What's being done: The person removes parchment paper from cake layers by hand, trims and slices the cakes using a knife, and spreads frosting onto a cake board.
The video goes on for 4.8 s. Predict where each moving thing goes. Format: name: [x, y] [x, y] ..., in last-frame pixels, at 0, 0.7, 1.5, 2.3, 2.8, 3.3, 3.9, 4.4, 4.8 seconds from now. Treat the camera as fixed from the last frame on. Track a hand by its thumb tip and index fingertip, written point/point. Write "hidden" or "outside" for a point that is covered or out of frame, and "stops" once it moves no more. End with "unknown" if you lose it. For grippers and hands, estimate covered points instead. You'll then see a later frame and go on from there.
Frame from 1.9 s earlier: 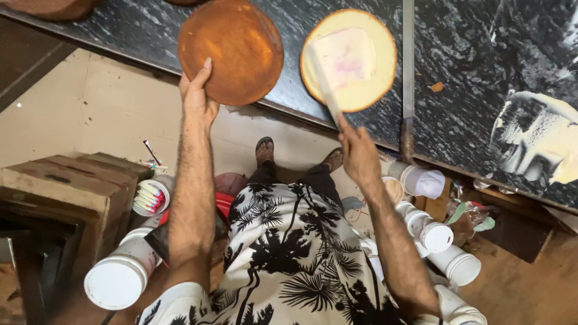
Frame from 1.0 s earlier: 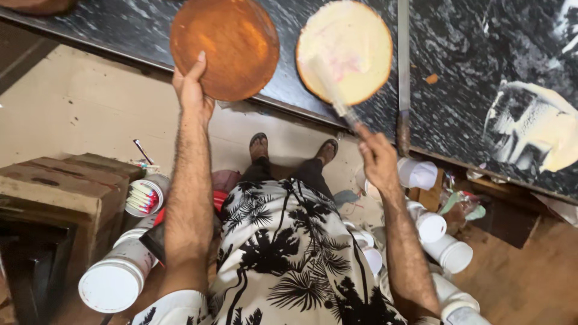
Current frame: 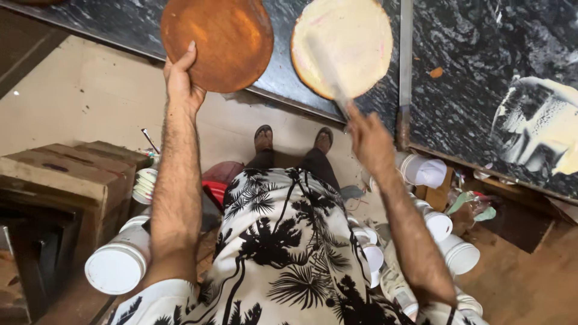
brown-crusted round cake layer: [217, 40] [269, 66] [290, 69] [281, 61] [281, 61] [278, 50] [291, 54] [295, 62] [327, 59]
blue-handled icing spatula: [336, 88] [470, 130] stops
left hand: [190, 46]/[183, 31] [246, 105]/[245, 54] [225, 62]/[209, 52] [238, 67]/[228, 61] [230, 82]/[200, 66] [254, 53]/[219, 38] [262, 65]/[232, 42] [263, 75]/[240, 49] [203, 89]/[200, 73]
right hand: [353, 126]/[353, 106] [406, 102]/[419, 79] [313, 90]/[334, 47] [337, 50]/[322, 40] [412, 118]/[422, 94] [323, 63]/[353, 30] [348, 53]/[374, 24] [288, 69]/[303, 23] [333, 77]/[311, 40]

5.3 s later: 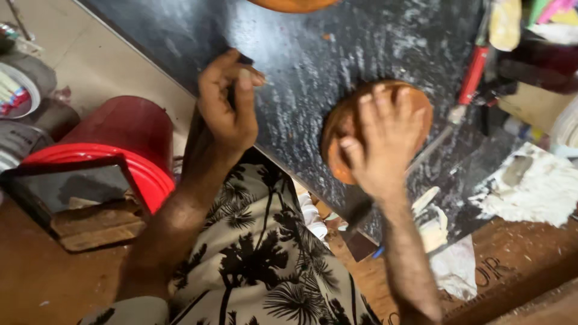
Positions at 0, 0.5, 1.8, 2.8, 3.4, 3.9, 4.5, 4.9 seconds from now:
brown-crusted round cake layer: [379, 132] [401, 124] [384, 106] hidden hidden outside stops
blue-handled icing spatula: [415, 212] [415, 212] [415, 212] [415, 212] [415, 212] [415, 212] [479, 240] [448, 233]
square gold cake board: hidden hidden hidden hidden [222, 183] [290, 296] [497, 236] [534, 237]
left hand: [250, 77]/[240, 57] [301, 101]/[299, 73] [317, 150]/[292, 125] [246, 230]/[232, 221] [238, 214]/[239, 205] outside/[268, 312] [487, 254]/[481, 233] [516, 256]/[540, 219]
right hand: [352, 134]/[371, 95] [350, 138]/[378, 89] [355, 129]/[379, 94] [247, 103]/[251, 85] [255, 260]/[247, 244] [482, 287]/[491, 284] [479, 279]/[491, 269] [454, 276]/[460, 259]

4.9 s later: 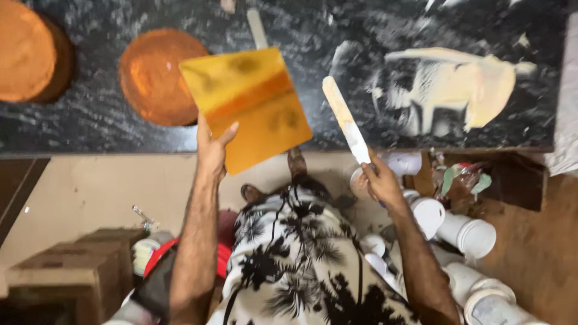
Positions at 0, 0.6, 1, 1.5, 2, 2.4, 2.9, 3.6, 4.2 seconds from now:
brown-crusted round cake layer: [164, 78] [164, 78] [164, 78] [164, 78] [167, 84] [134, 142] [144, 150] [129, 135] [117, 145]
blue-handled icing spatula: [352, 135] [253, 111] [241, 161] [313, 137] stops
square gold cake board: [247, 107] [221, 94] [178, 108] [91, 191] [126, 162] [127, 153] [148, 141] [107, 141] [107, 141]
left hand: [237, 129]/[216, 101] [190, 104]/[191, 90] [128, 127]/[137, 111] [57, 229]/[68, 212] [102, 198]/[108, 180] [107, 188]/[123, 170] [124, 191]/[133, 178] [127, 124]/[79, 92] [67, 197]/[81, 191]
right hand: [365, 164]/[364, 146] [285, 152]/[276, 131] [274, 177]/[262, 160] [230, 116]/[238, 106] [178, 84]/[185, 72] [172, 141]/[186, 114] [134, 158]/[149, 112] [174, 137]/[189, 102] [174, 151]/[185, 121]

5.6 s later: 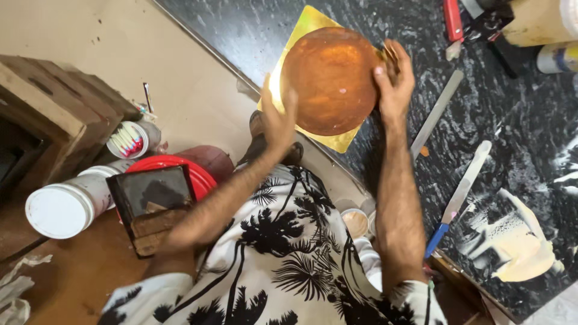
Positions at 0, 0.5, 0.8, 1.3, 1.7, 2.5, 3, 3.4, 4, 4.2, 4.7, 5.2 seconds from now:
brown-crusted round cake layer: [331, 81] [313, 54] [325, 45] [330, 54] [327, 60] [341, 68] outside outside outside hidden hidden hidden
cream-frosted round cake layer: hidden hidden hidden hidden hidden [331, 73] outside outside outside hidden hidden hidden
square gold cake board: [327, 79] [312, 53] [327, 47] [327, 55] [333, 68] [336, 69] outside outside outside outside hidden hidden
orange round sponge cake: outside outside outside outside outside outside outside outside [282, 3] [302, 50] [394, 147] [371, 131]
long wooden-handled knife: [429, 126] [429, 126] [429, 126] [429, 126] [429, 126] [429, 126] [429, 126] [429, 126] [429, 126] [429, 170] [456, 191] [395, 174]
left hand: [294, 92]/[269, 74] [282, 57]/[255, 34] [288, 39]/[274, 8] [307, 42]/[291, 2] [313, 39]/outside [280, 68]/[294, 78] [170, 36]/[196, 25] outside outside [283, 16]/outside [369, 95]/[366, 63] [345, 119]/[357, 107]
right hand: [382, 69]/[396, 48] [358, 64]/[389, 45] [347, 64]/[382, 38] [303, 64]/[324, 27] [408, 137]/[418, 128] [388, 134]/[425, 110] [292, 137]/[308, 97] [319, 140]/[330, 128] [383, 221]/[404, 236] [378, 218]/[397, 226] [377, 218]/[373, 218] [344, 198]/[347, 197]

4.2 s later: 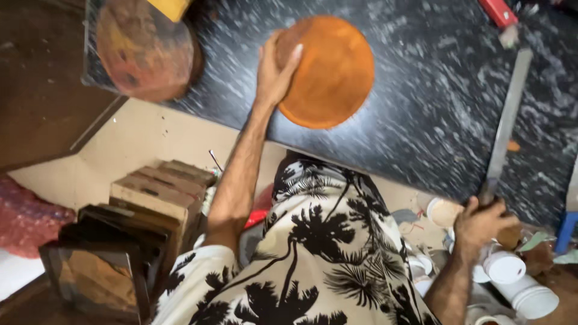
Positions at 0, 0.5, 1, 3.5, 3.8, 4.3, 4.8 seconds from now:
orange round sponge cake: [322, 71] [457, 120] [421, 114] hidden hidden [384, 66] [415, 67]
long wooden-handled knife: [504, 131] [530, 141] [451, 142] [409, 120] [387, 122] [354, 99] [440, 107]
left hand: [296, 52]/[273, 32] [406, 80]/[390, 52] [387, 114]/[397, 97] unknown
right hand: [472, 200]/[501, 203] [468, 201]/[465, 202] [420, 190]/[423, 187] [406, 163]/[393, 171] [384, 171]/[374, 178] [356, 151]/[349, 160] [413, 184]/[399, 184]

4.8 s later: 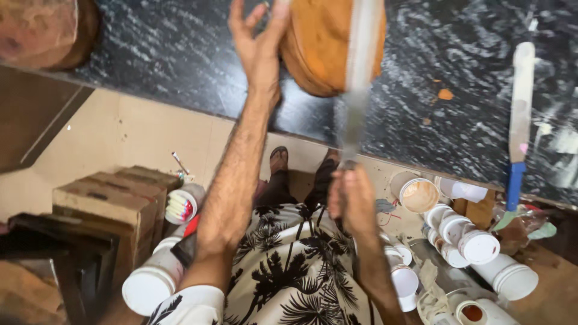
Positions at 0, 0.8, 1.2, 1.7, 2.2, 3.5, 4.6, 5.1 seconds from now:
orange round sponge cake: [332, 38] [283, 48] [282, 59] [291, 57] [278, 70] [280, 69] [260, 74] [267, 72]
long wooden-handled knife: [359, 81] [409, 85] [397, 95] [437, 105] [348, 90] [330, 90] [335, 98] [333, 108]
left hand: [280, 19]/outside [320, 67]/[302, 12] [329, 63]/[303, 1] [349, 64]/[352, 23] [237, 35]/[197, 55] [285, 38]/[257, 15] [265, 26]/[245, 21] [252, 24]/[232, 26]
right hand: [350, 172]/[337, 174] [382, 164]/[387, 164] [373, 169]/[379, 166] [401, 180]/[407, 180] [355, 169]/[365, 149] [351, 166]/[358, 146] [338, 137]/[347, 122] [346, 174]/[354, 164]

